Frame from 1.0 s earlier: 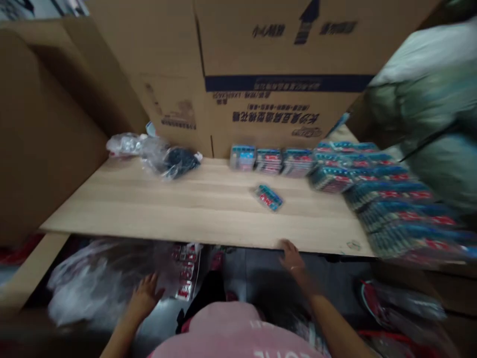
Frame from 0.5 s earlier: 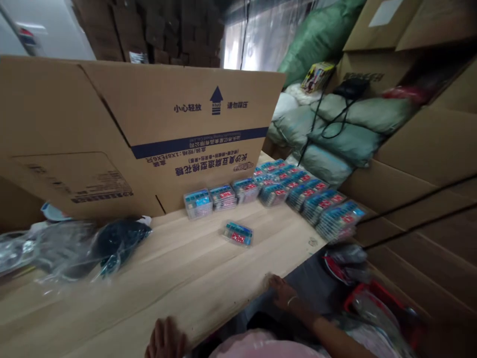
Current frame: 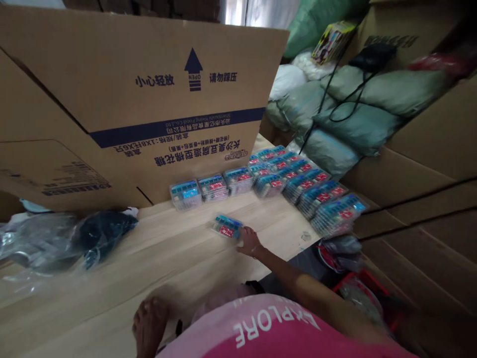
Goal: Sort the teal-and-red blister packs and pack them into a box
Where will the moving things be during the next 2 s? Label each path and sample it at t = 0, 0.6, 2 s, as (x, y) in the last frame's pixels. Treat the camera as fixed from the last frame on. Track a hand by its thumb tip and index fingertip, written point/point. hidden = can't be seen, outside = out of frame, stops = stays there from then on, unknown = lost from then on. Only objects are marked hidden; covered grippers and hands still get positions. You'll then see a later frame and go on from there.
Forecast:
teal-and-red blister pack: (228, 228) (230, 229) (261, 217)
left hand: (165, 299)/(156, 293) (213, 255)/(207, 247) (180, 190)/(170, 194)
right hand: (238, 252)/(239, 230) (240, 240)/(232, 216) (201, 217)/(199, 204)

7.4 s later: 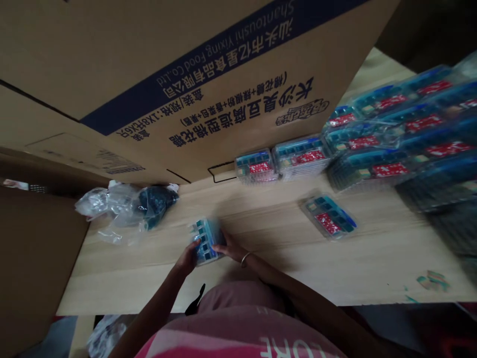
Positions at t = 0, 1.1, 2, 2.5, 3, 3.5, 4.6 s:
teal-and-red blister pack: (329, 216) (290, 224) (288, 232) (290, 232) (285, 231) (284, 231) (279, 236)
stack of teal-and-blue blister packs: (206, 241) (213, 244) (223, 248) stops
left hand: (203, 239)/(209, 238) (202, 241)/(200, 235) (209, 255)/(198, 244) (212, 256)/(208, 251) (207, 266)/(210, 260) (213, 270)/(218, 264) (212, 271)/(220, 266)
right hand: (210, 247)/(213, 230) (291, 240)/(300, 217) (295, 251)/(296, 222) (295, 253)/(296, 221) (290, 251)/(296, 223) (291, 253)/(295, 221) (283, 253)/(287, 223)

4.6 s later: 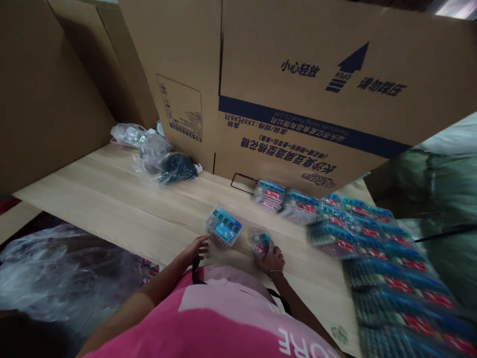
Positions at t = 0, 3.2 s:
left hand: (209, 235)/(209, 239) (218, 231)/(208, 224)
right hand: (257, 258)/(271, 241) (238, 221)/(234, 229)

